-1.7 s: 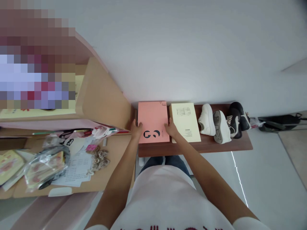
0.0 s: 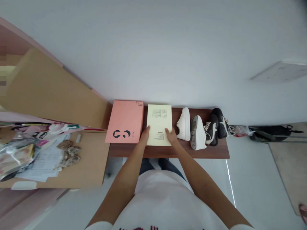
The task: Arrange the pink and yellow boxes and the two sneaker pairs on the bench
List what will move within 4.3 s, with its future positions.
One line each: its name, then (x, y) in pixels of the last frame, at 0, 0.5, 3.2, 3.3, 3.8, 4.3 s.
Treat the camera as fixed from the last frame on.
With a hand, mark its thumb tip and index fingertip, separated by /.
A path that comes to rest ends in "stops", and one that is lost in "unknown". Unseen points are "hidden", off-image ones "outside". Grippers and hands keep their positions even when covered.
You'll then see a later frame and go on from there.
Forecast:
pale yellow shoebox: (159, 125) (165, 123) (164, 122) (164, 122) (166, 121) (161, 122)
right hand: (166, 129)/(169, 127) (171, 129)/(172, 126) (174, 127)/(176, 120) (175, 127)/(175, 121) (168, 127)/(178, 122) (169, 128)/(168, 123)

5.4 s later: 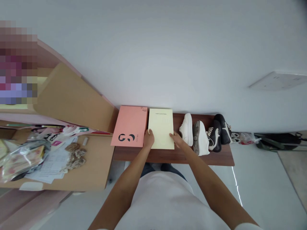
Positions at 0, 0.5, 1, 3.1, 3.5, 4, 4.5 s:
white sneaker: (187, 129) (187, 129) (187, 129) hidden (184, 128) (181, 126) (179, 126)
white sneaker: (201, 138) (201, 138) (201, 138) (200, 137) (199, 132) (194, 126) (192, 126)
right hand: (169, 134)/(168, 132) (168, 134)/(168, 131) (168, 134)/(168, 131) (200, 150)/(202, 147) (198, 145)/(200, 143) (194, 141)/(195, 140) (192, 140)/(193, 140)

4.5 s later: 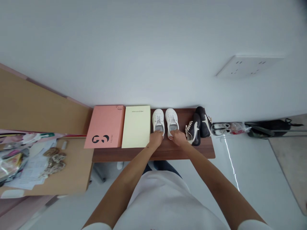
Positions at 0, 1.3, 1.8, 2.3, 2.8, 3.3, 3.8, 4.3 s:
black sneaker with cream laces: (193, 130) (193, 130) (194, 129) (192, 128) (190, 122) stops
left hand: (163, 138)/(163, 137) (167, 134)/(167, 133) (189, 145)/(188, 141) (192, 146)/(189, 142) (196, 139)/(194, 136) (194, 136)/(193, 134) (196, 135)/(194, 133) (192, 135)/(192, 132)
right hand: (170, 137)/(171, 137) (174, 133)/(175, 133) (204, 131)/(205, 129) (201, 134)/(204, 128) (202, 135)/(202, 132) (202, 134)/(200, 132) (202, 133)/(200, 132) (200, 132)/(199, 130)

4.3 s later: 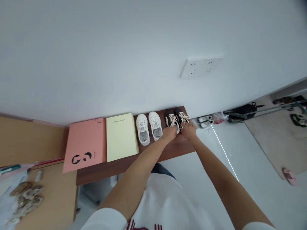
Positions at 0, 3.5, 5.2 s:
left hand: (175, 133)/(175, 131) (74, 158)/(70, 155) (118, 151)/(116, 145)
right hand: (182, 129)/(182, 127) (115, 158)/(120, 153) (132, 158)/(140, 148)

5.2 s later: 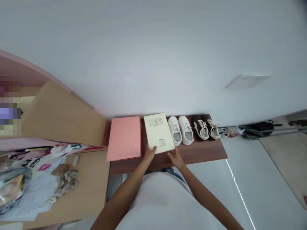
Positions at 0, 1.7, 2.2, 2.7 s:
white sneaker: (175, 130) (181, 130) stops
white sneaker: (186, 130) (196, 136) stops
black sneaker with cream laces: (201, 128) (201, 128) (207, 127) (209, 130)
left hand: (156, 145)/(151, 141) (197, 142)/(193, 134) (208, 133)/(209, 133) (204, 144)/(200, 141)
right hand: (168, 153)/(173, 146) (213, 140)/(212, 136) unknown

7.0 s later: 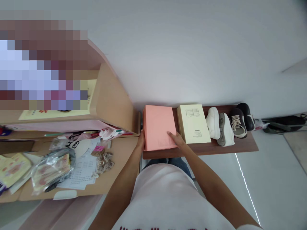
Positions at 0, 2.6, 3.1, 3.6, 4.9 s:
pink shoebox: hidden (164, 127) (161, 128) (159, 127) (158, 125)

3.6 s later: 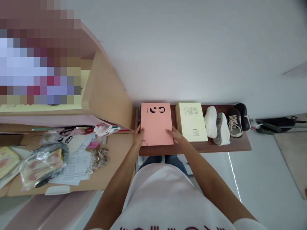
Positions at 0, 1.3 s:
left hand: (144, 129)/(142, 123) (168, 126)/(164, 119)
right hand: (165, 129)/(166, 125) (192, 123)/(192, 119)

